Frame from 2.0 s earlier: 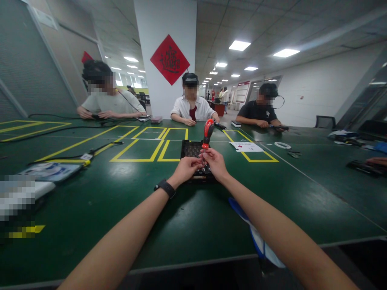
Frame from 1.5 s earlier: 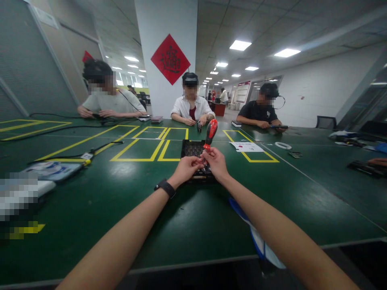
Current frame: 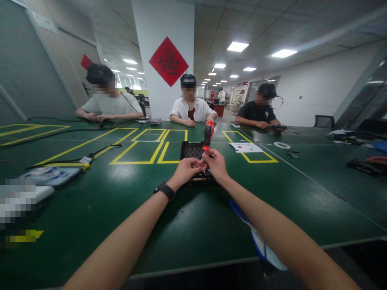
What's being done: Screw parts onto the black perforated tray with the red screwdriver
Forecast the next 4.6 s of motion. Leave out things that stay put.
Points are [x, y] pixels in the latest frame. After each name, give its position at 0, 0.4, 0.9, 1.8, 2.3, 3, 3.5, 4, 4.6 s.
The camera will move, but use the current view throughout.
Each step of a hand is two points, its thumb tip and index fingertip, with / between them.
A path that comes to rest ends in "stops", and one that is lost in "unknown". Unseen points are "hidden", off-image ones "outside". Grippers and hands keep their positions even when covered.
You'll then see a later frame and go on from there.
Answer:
red and black screwdriver: [207, 144] [206, 143] [211, 145] [210, 146] [208, 145] [214, 151] [212, 156] [224, 155] [224, 156]
left hand: [206, 170]/[203, 168] [205, 168]/[206, 167] [205, 167]/[204, 165] [205, 168]/[201, 168] [204, 168]/[203, 168] [193, 160]/[190, 165] [187, 159]/[178, 164] [196, 162]/[191, 154] [199, 165]/[198, 164]
right hand: [204, 154]/[205, 154] [206, 153]/[202, 152] [205, 154]/[207, 155] [204, 155]/[206, 154] [205, 154]/[202, 152] [214, 150]/[215, 150] [213, 154]/[213, 156] [228, 149]/[227, 155] [228, 151]/[227, 157]

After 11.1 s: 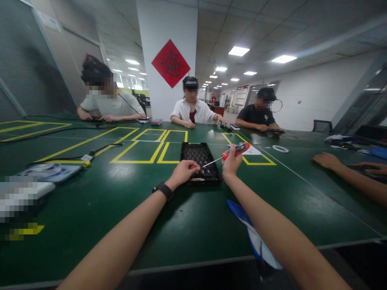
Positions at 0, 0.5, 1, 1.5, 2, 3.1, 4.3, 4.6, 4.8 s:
red and black screwdriver: hidden hidden hidden [220, 157] [212, 161] [211, 157] [218, 150] stops
left hand: [200, 169]/[199, 169] [200, 167]/[198, 169] [199, 166]/[199, 169] [199, 166]/[198, 170] [199, 166]/[198, 171] [192, 159]/[194, 161] [194, 156]/[198, 173] stops

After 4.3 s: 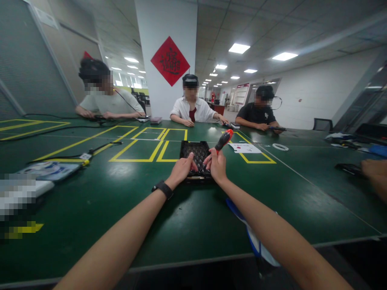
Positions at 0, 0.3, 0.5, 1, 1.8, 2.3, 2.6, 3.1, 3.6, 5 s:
left hand: [192, 155]/[197, 171] [194, 155]/[199, 171] [195, 156]/[199, 172] [195, 156]/[198, 173] [196, 157]/[199, 171] [203, 170]/[199, 170] stops

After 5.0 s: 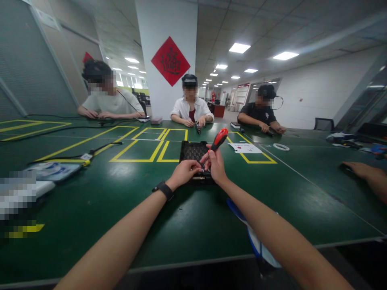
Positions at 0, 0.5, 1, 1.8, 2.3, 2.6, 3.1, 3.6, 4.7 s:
red and black screwdriver: [214, 147] [215, 146] [214, 146] [214, 147] [215, 147] [216, 149] [214, 146] [215, 146] [223, 147]
right hand: [212, 152]/[209, 147] [212, 152]/[209, 148] [212, 152]/[209, 148] [212, 152]/[208, 148] [214, 151]/[209, 148] [213, 151]/[209, 148] [212, 151]/[209, 148] [214, 151]/[210, 148] [220, 150]/[218, 149]

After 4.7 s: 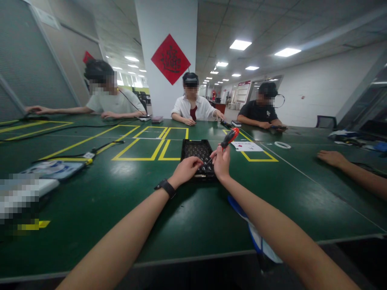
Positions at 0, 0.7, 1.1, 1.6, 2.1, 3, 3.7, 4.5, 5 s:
left hand: [201, 165]/[203, 165] [200, 165]/[203, 165] [203, 169]/[202, 165] [201, 168]/[202, 164] [200, 168]/[203, 163] [203, 162]/[202, 165] [204, 162]/[206, 172] stops

